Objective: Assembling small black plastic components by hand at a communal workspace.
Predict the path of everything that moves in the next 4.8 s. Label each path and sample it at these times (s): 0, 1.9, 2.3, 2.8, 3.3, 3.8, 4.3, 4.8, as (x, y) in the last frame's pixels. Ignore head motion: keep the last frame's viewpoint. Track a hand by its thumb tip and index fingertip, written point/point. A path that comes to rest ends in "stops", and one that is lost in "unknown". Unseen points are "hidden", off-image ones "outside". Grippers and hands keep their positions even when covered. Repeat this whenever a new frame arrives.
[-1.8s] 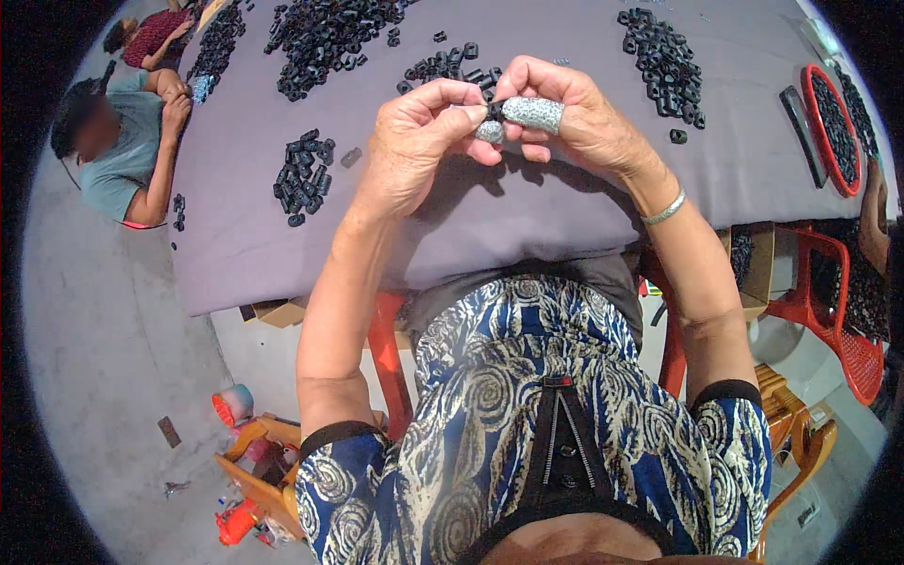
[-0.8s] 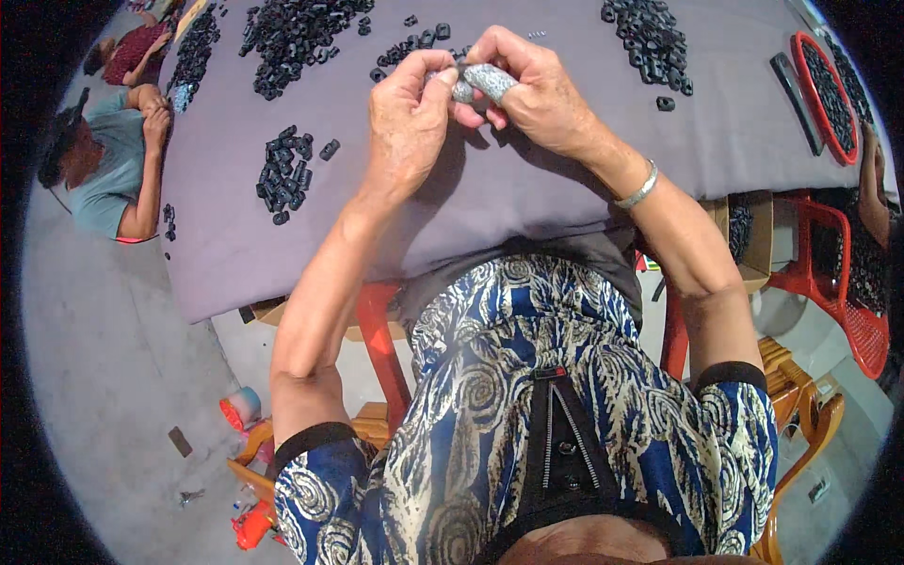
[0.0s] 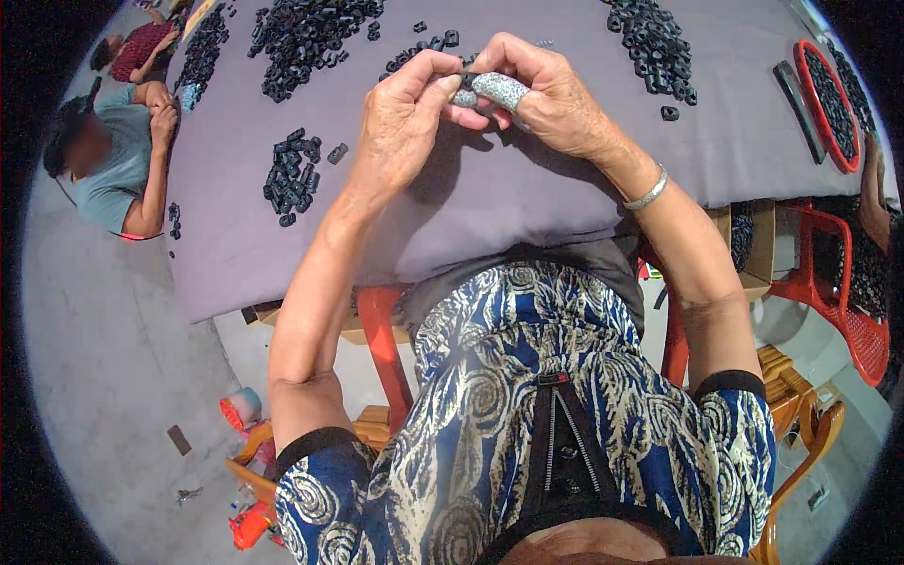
small black plastic piece: (468, 81) (480, 68) (477, 69) (482, 69) (486, 64) (472, 58) (494, 70) (486, 86)
left hand: (456, 78)/(469, 72) (471, 69)/(480, 69) (464, 65)/(477, 67) (470, 65)/(479, 69) (479, 58)/(484, 62) (463, 45)/(470, 53) (475, 59)/(496, 62) (464, 67)/(503, 77)
right hand: (484, 86)/(476, 81) (503, 77)/(492, 62) (501, 76)/(489, 60) (500, 75)/(494, 62) (500, 72)/(496, 65) (488, 69)/(486, 55) (505, 74)/(498, 62) (499, 79)/(494, 67)

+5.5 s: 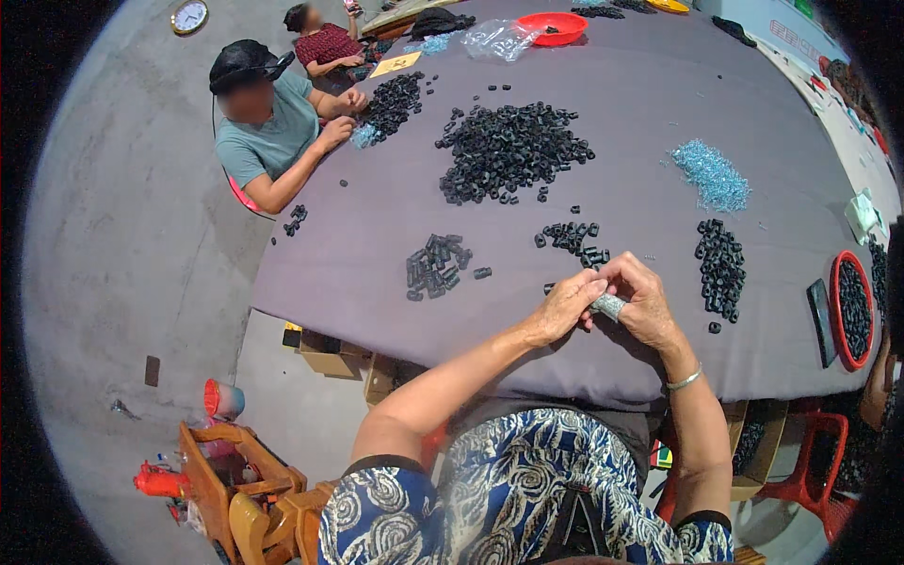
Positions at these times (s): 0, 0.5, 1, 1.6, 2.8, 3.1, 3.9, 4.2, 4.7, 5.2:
left hand: (601, 279)/(606, 294) (604, 287)/(605, 293) (596, 288)/(599, 295) (493, 272)/(491, 266) (460, 287)/(445, 276) (456, 289)/(442, 278) (463, 283)/(445, 273) (460, 276)/(441, 265) (465, 270)/(449, 259) (461, 271)/(447, 259)
right hand: (595, 296)/(603, 280) (597, 300)/(604, 281) (604, 300)/(608, 280) (615, 283)/(619, 278) stops

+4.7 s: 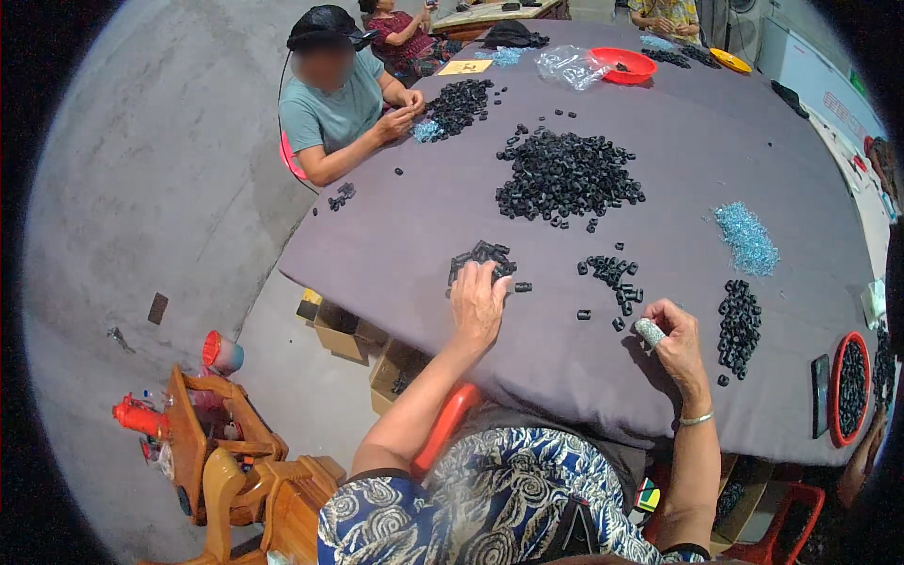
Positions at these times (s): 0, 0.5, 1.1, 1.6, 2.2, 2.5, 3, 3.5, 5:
small black plastic piece: (583, 314) (583, 314) (583, 314) (583, 314) (583, 314) (583, 314) (583, 314) (583, 314) (627, 306)
left hand: (505, 280)/(493, 267) (501, 280)/(490, 266) (570, 313)/(568, 305) (580, 325)/(580, 316) (578, 329)/(578, 321) (571, 323)/(576, 313) (573, 321)/(574, 311) (578, 312)/(578, 292) (625, 306)/(628, 305)
right hand: (643, 326)/(651, 325) (642, 321)/(650, 321) (644, 321)/(651, 318) (647, 320)/(649, 311) (651, 324)/(647, 316) (669, 306)/(667, 301) (662, 313)/(657, 299) (658, 309)/(657, 300) (629, 323)/(635, 310)

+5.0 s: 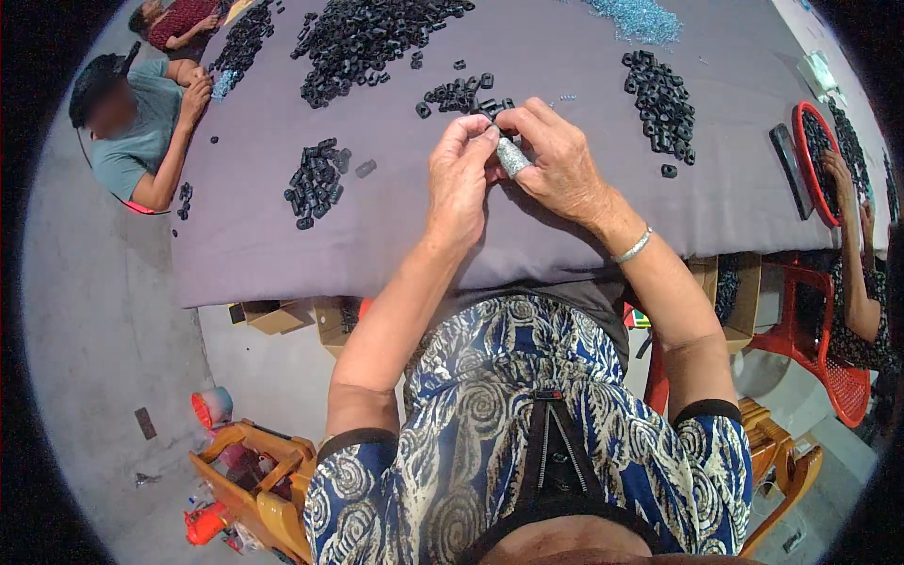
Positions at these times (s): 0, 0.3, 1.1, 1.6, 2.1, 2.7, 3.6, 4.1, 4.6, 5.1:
small black plastic piece: (493, 129) (493, 115) (641, 43) (606, 48) (545, 87) (538, 95) (532, 95) (549, 87) stops
left hand: (490, 129)/(494, 127) (495, 123)/(496, 117) (523, 103)/(528, 86) (539, 108)/(530, 98) (526, 84)/(528, 87) (526, 88)/(524, 83) (523, 79)/(524, 75) (406, 87)/(403, 79) (454, 62)/(451, 50) (448, 69)/(449, 58)
right hand: (507, 147)/(506, 129) (513, 134)/(510, 118) (639, 49)/(649, 51) (613, 57)/(619, 56) (558, 95)/(549, 86) (550, 100)/(543, 93) (546, 100)/(537, 93) (565, 91)/(551, 82) stops

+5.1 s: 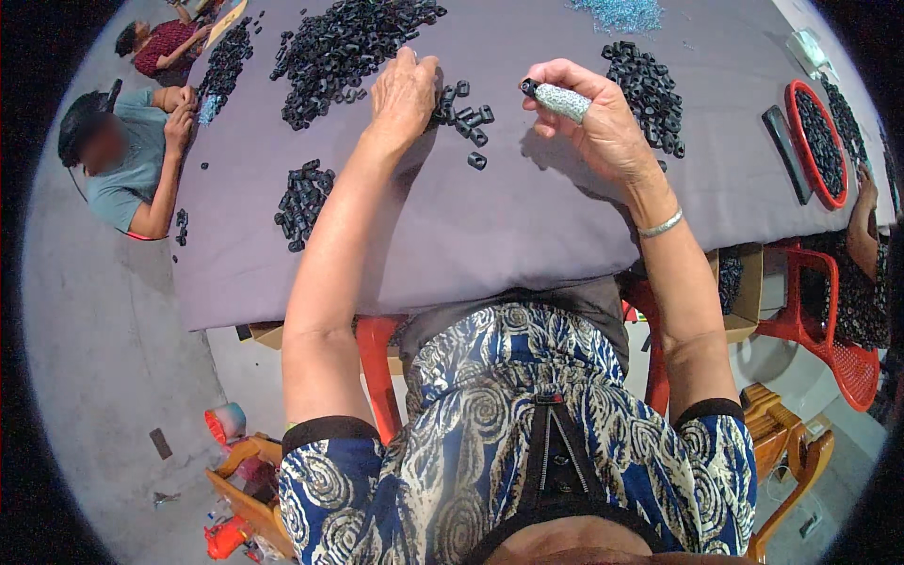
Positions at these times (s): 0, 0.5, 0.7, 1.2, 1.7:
left hand: (430, 77)/(430, 65) (447, 156)/(450, 145) (465, 183)/(468, 176) (451, 196)/(442, 191) (435, 191)/(441, 173)

